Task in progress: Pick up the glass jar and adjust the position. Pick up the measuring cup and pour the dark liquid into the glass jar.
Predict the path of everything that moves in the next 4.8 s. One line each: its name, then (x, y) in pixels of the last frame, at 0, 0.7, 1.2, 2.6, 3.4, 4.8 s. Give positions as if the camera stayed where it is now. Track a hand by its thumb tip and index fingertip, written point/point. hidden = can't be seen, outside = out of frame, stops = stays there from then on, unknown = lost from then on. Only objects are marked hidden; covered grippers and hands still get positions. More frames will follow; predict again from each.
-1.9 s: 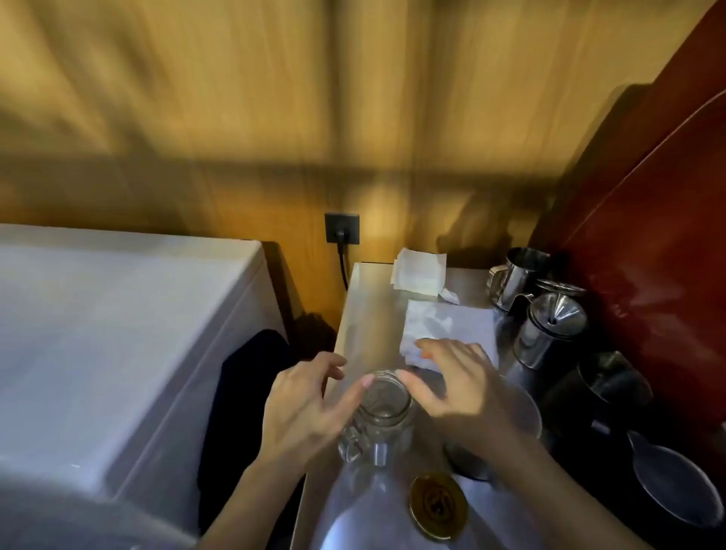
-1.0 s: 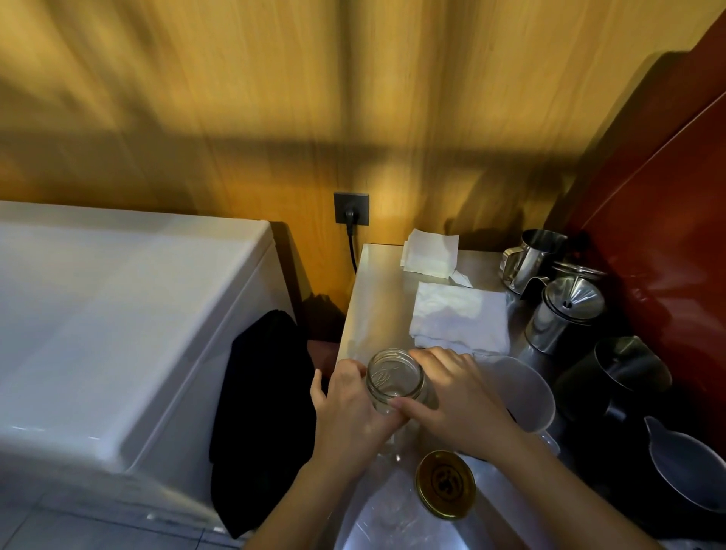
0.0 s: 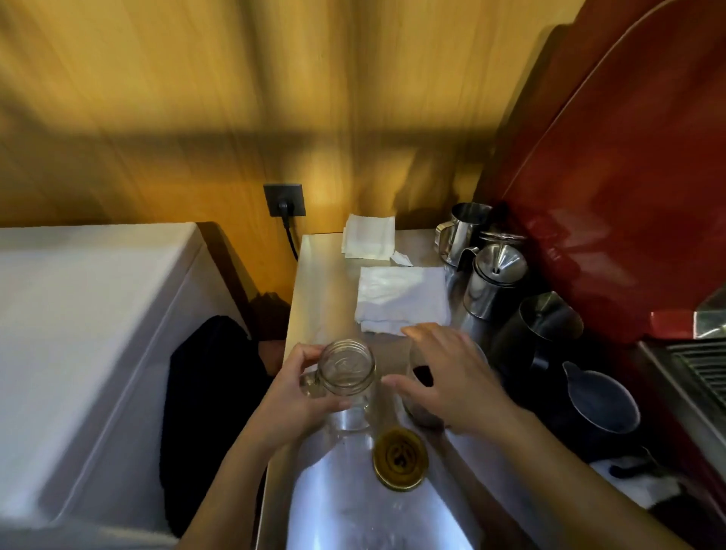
clear plastic measuring cup: (437, 382) (450, 378) (430, 374) (360, 314) (319, 324) (270, 337)
right hand: (381, 375)/(398, 325) (471, 407)/(485, 410) (459, 354)/(459, 358) (385, 276)/(420, 283) (350, 301)/(386, 294) (327, 335)/(358, 314)

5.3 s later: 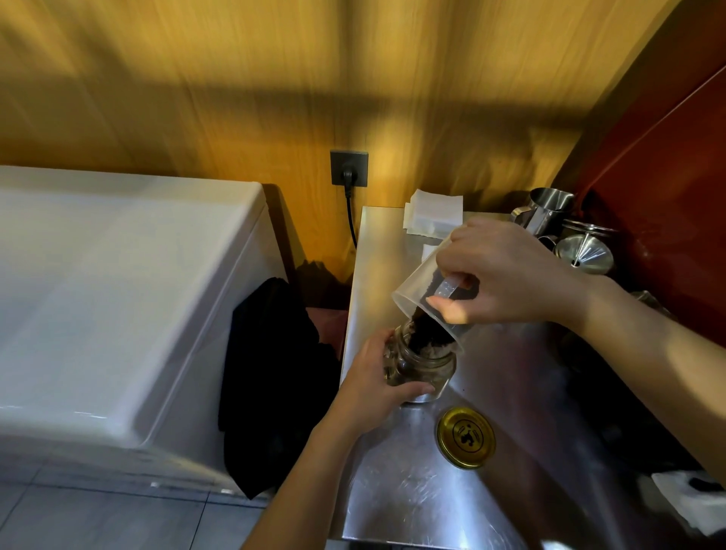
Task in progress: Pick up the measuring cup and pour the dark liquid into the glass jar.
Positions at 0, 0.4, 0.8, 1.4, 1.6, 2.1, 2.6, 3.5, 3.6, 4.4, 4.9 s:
clear plastic measuring cup: (442, 290) (441, 292) (446, 288) (447, 284) (447, 285) (449, 287) (451, 287) (445, 289) (446, 288) (450, 292) (453, 301)
right hand: (428, 301)/(465, 286) (426, 297)/(426, 275) (425, 300)/(434, 287) (425, 296)/(437, 284) (423, 301)/(439, 291) (427, 295)/(452, 293) (431, 299)/(456, 300) (426, 304)/(452, 306) (426, 303)/(453, 303) (432, 315)/(458, 310) (434, 334)/(452, 323)

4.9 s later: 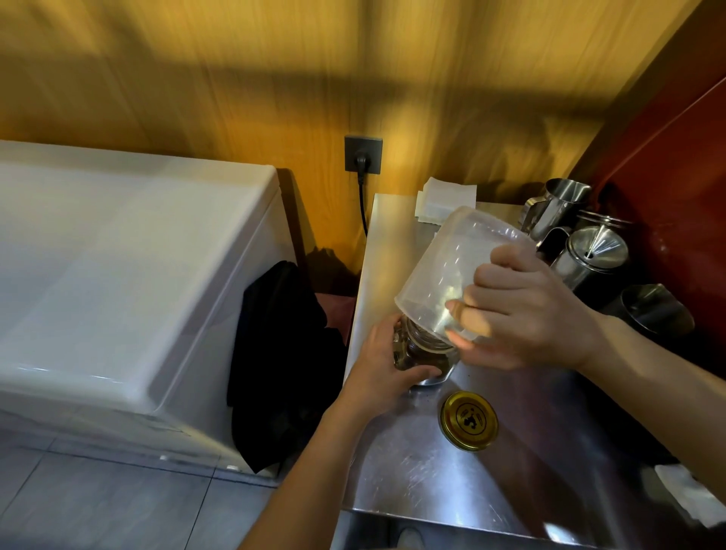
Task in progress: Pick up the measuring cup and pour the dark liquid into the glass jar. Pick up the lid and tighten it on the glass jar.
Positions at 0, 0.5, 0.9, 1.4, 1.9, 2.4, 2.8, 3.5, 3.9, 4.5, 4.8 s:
clear plastic measuring cup: (463, 276) (470, 278) (490, 276) (521, 328) (533, 352) (522, 358) stops
gold metal jar lid: (468, 421) (468, 421) (468, 421) (468, 421) (468, 421) (468, 421) (467, 419) (451, 316) (438, 320) stops
left hand: (441, 368)/(415, 314) (442, 368)/(410, 317) (440, 370)/(409, 315) (435, 373)/(412, 322) (436, 375)/(410, 321) (436, 373)/(412, 318) (436, 374)/(413, 318) (437, 374)/(423, 318) (446, 378)/(424, 311) (452, 365)/(433, 307) (452, 367)/(432, 307)
right hand: (442, 311)/(460, 303) (446, 325)/(460, 316) (479, 294)/(489, 285) (578, 319)/(566, 334) (579, 371)/(569, 374) (510, 434)/(532, 412) (440, 439)/(468, 388) (427, 342)/(450, 288) (421, 342)/(428, 286) (428, 345)/(409, 293) (434, 351)/(409, 294)

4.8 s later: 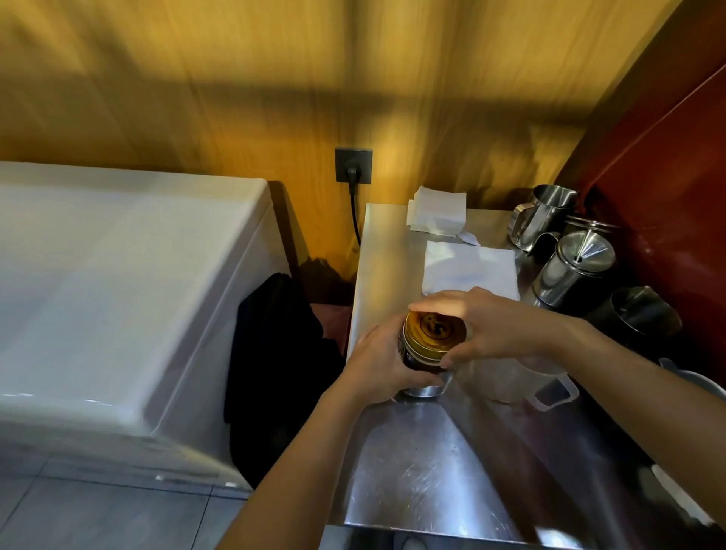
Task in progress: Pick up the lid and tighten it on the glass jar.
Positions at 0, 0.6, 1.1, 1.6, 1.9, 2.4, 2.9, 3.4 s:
right hand: (432, 361)/(405, 305) (426, 359)/(404, 310) (420, 359)/(400, 312) (422, 361)/(399, 313) (413, 367)/(397, 306) (417, 363)/(401, 310) (420, 365)/(403, 310) (412, 360)/(415, 326)

